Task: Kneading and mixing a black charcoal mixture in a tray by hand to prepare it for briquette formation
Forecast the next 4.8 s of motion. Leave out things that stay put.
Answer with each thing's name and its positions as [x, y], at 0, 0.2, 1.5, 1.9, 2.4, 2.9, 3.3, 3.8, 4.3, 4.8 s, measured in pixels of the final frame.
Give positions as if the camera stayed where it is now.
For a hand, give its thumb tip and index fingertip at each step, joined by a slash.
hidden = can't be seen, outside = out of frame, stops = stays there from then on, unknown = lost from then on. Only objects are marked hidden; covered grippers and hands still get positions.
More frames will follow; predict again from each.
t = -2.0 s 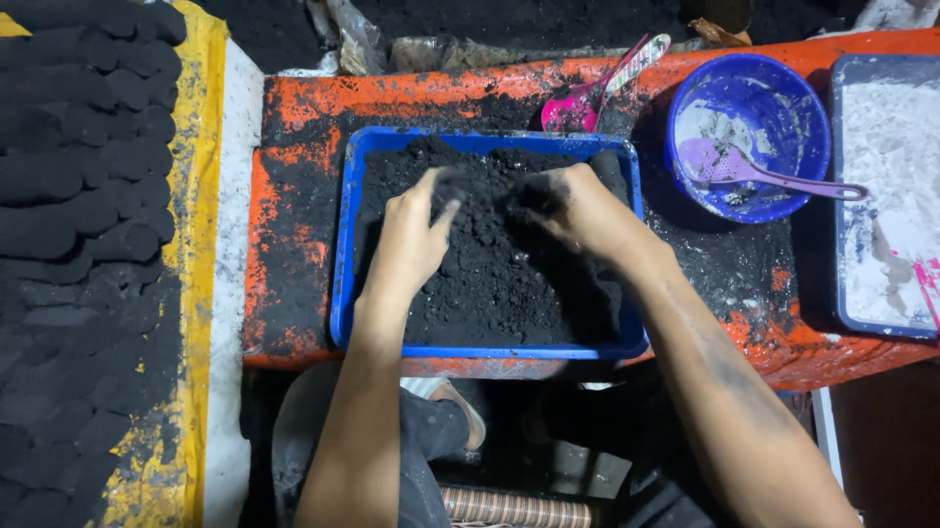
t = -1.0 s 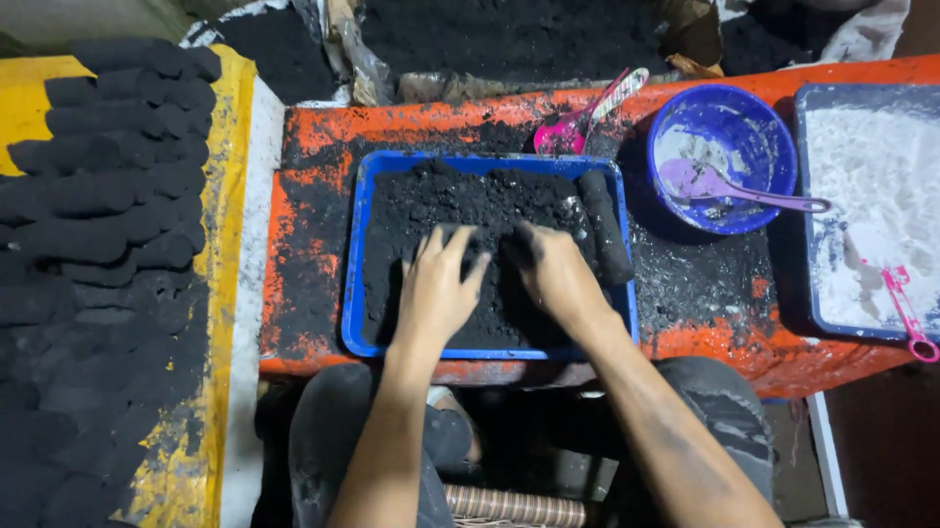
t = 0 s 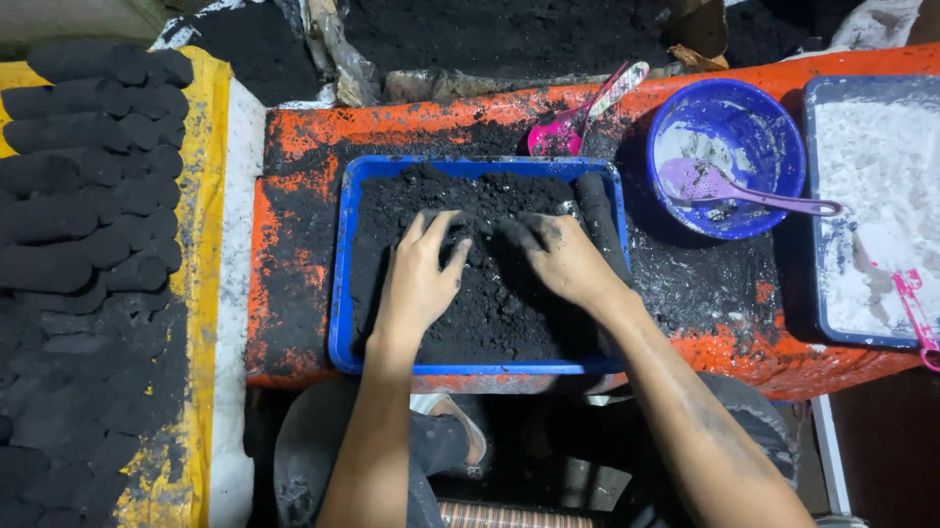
left hand: [467, 242]/[464, 213] [482, 259]/[485, 220] [467, 241]/[456, 226] [460, 277]/[461, 243] [450, 241]/[439, 261] [436, 243]/[425, 208] [466, 318]/[435, 229] [437, 305]/[443, 236] [440, 252]/[426, 241] [453, 250]/[456, 236]
right hand: [515, 237]/[511, 239] [522, 227]/[517, 212] [489, 271]/[487, 231] [501, 266]/[497, 251] [528, 274]/[494, 241] [505, 274]/[502, 243] [479, 290]/[457, 239] [482, 278]/[473, 228] [498, 244]/[496, 245] [498, 239]/[494, 226]

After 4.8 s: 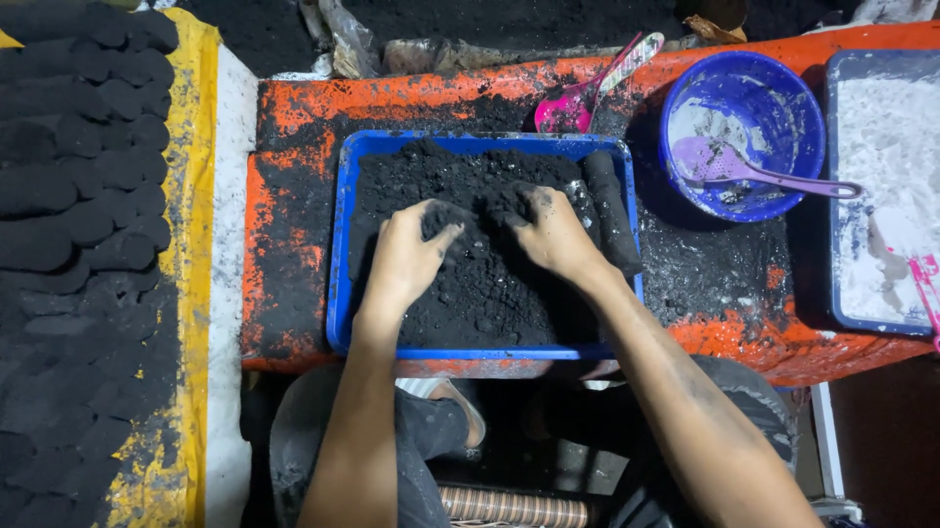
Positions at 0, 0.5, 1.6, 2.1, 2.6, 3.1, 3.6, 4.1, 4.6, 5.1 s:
left hand: [457, 230]/[460, 214] [457, 224]/[457, 206] [469, 246]/[460, 199] [458, 219]/[441, 208] [443, 207]/[440, 191] [451, 213]/[446, 191] [440, 175]/[435, 160] [466, 213]/[476, 184] [433, 203]/[426, 171] [481, 200]/[477, 161]
right hand: [504, 218]/[500, 205] [506, 224]/[507, 207] [505, 225]/[498, 199] [494, 256]/[478, 204] [466, 261]/[472, 249] [465, 200]/[476, 197] [447, 231]/[457, 209] [493, 187]/[495, 174] [443, 238]/[459, 197] [504, 196]/[507, 173]

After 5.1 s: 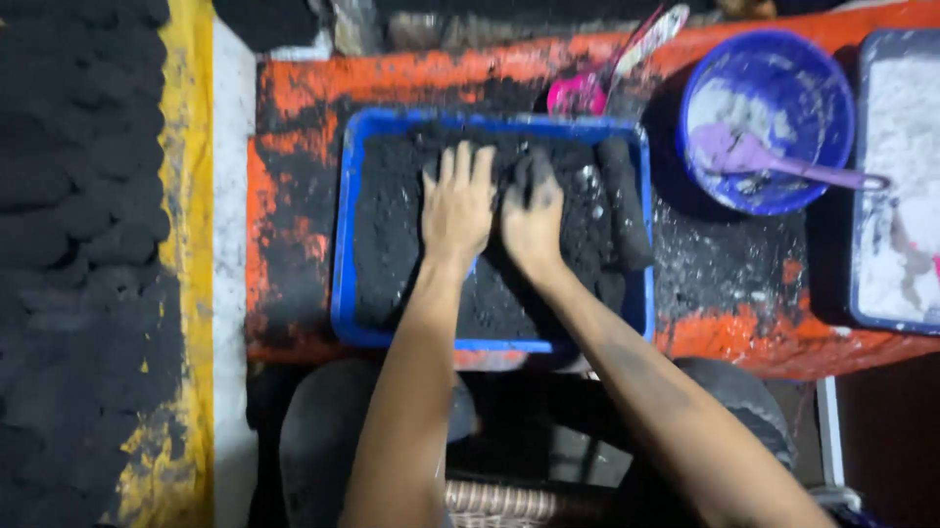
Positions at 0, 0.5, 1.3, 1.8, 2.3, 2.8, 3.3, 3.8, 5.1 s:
left hand: [491, 188]/[487, 147] [470, 170]/[454, 128] [493, 285]/[464, 198] [469, 245]/[471, 193] [477, 204]/[458, 202] [458, 202]/[447, 192] [462, 197]/[468, 187] [459, 200]/[461, 186] [476, 298]/[465, 212]
right hand: [515, 184]/[518, 160] [476, 234]/[487, 191] [504, 299]/[500, 211] [509, 252]/[494, 194] [517, 275]/[501, 229] [507, 217]/[507, 156] [491, 218]/[497, 163] [485, 222]/[493, 179] [495, 262]/[488, 223]

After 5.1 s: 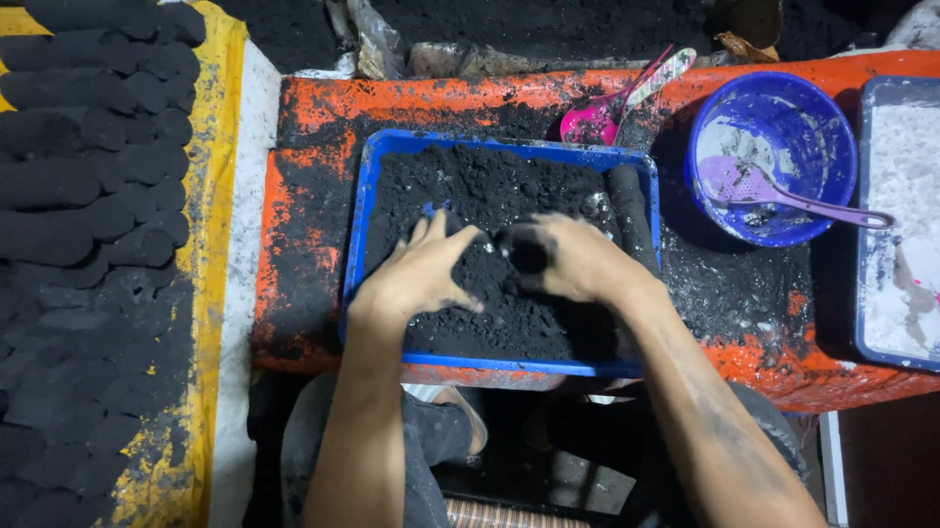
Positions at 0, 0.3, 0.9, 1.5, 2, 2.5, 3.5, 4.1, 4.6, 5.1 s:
left hand: [486, 316]/[478, 232] [462, 263]/[469, 225] [461, 235]/[453, 229] [461, 229]/[458, 221] [454, 227]/[449, 206] [459, 292]/[456, 224] [454, 267]/[448, 246] [458, 229]/[454, 213] [459, 217]/[454, 197] [453, 232]/[451, 227]
right hand: [506, 282]/[500, 244] [514, 271]/[503, 241] [512, 257]/[493, 231] [510, 223]/[511, 205] [484, 283]/[471, 255] [499, 279]/[496, 230] [496, 297]/[477, 255] [507, 272]/[502, 258] [484, 307]/[476, 263] [503, 234]/[502, 230]

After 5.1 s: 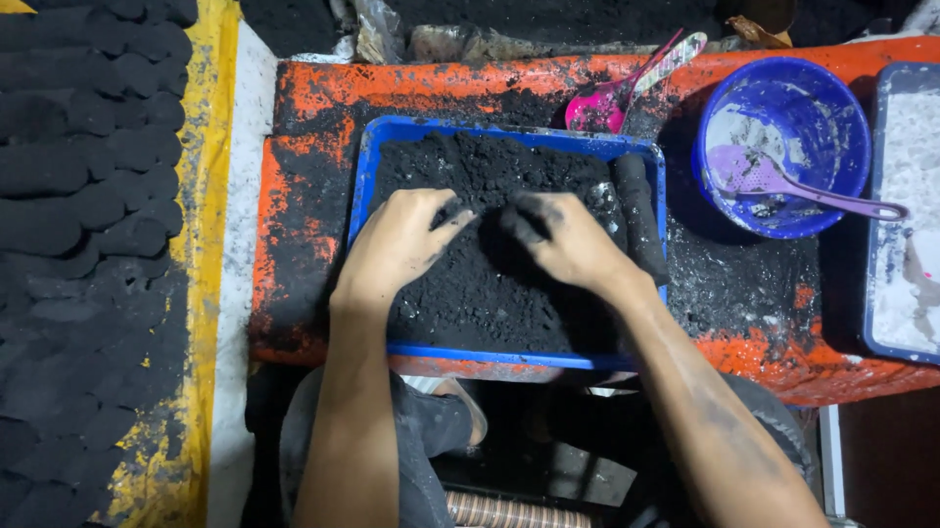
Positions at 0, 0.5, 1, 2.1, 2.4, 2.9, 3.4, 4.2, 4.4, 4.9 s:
left hand: [456, 222]/[454, 217] [457, 220]/[460, 224] [436, 189]/[439, 157] [452, 203]/[450, 183] [447, 200]/[445, 177] [486, 229]/[494, 170] [494, 191]/[490, 167] [474, 214]/[479, 201] [460, 230]/[465, 230] [458, 210]/[457, 209]
right hand: [507, 224]/[506, 220] [495, 215]/[496, 213] [432, 325]/[437, 321] [431, 303]/[432, 312] [472, 252]/[463, 235] [503, 191]/[512, 178] [502, 179]/[499, 179] [526, 215]/[524, 194] [514, 214]/[515, 175] [521, 232]/[494, 179]

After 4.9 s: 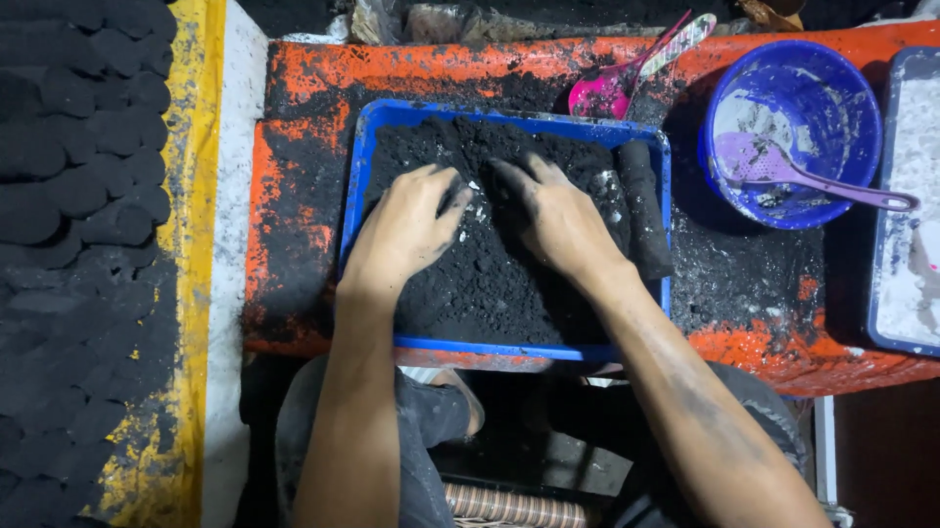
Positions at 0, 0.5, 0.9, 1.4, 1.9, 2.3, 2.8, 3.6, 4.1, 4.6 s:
black charcoal mixture: [502, 233] [506, 233] [505, 233] [506, 233] [506, 234] [507, 234] [508, 236] [506, 255] [529, 265] [512, 241]
left hand: [462, 198]/[460, 197] [467, 212]/[470, 189] [468, 213]/[472, 179] [479, 196]/[479, 180] [485, 208]/[488, 198] [488, 209]/[489, 194] [488, 205]/[492, 191] [498, 274]/[494, 223] [540, 307]/[471, 217] [488, 242]/[469, 181]
right hand: [525, 221]/[499, 166] [535, 216]/[516, 184] [497, 198]/[502, 189] [498, 200]/[497, 183] [504, 189]/[498, 177] [509, 198]/[504, 175] [504, 216]/[510, 182] [539, 323]/[527, 244] [569, 360]/[584, 233] [512, 253]/[528, 186]

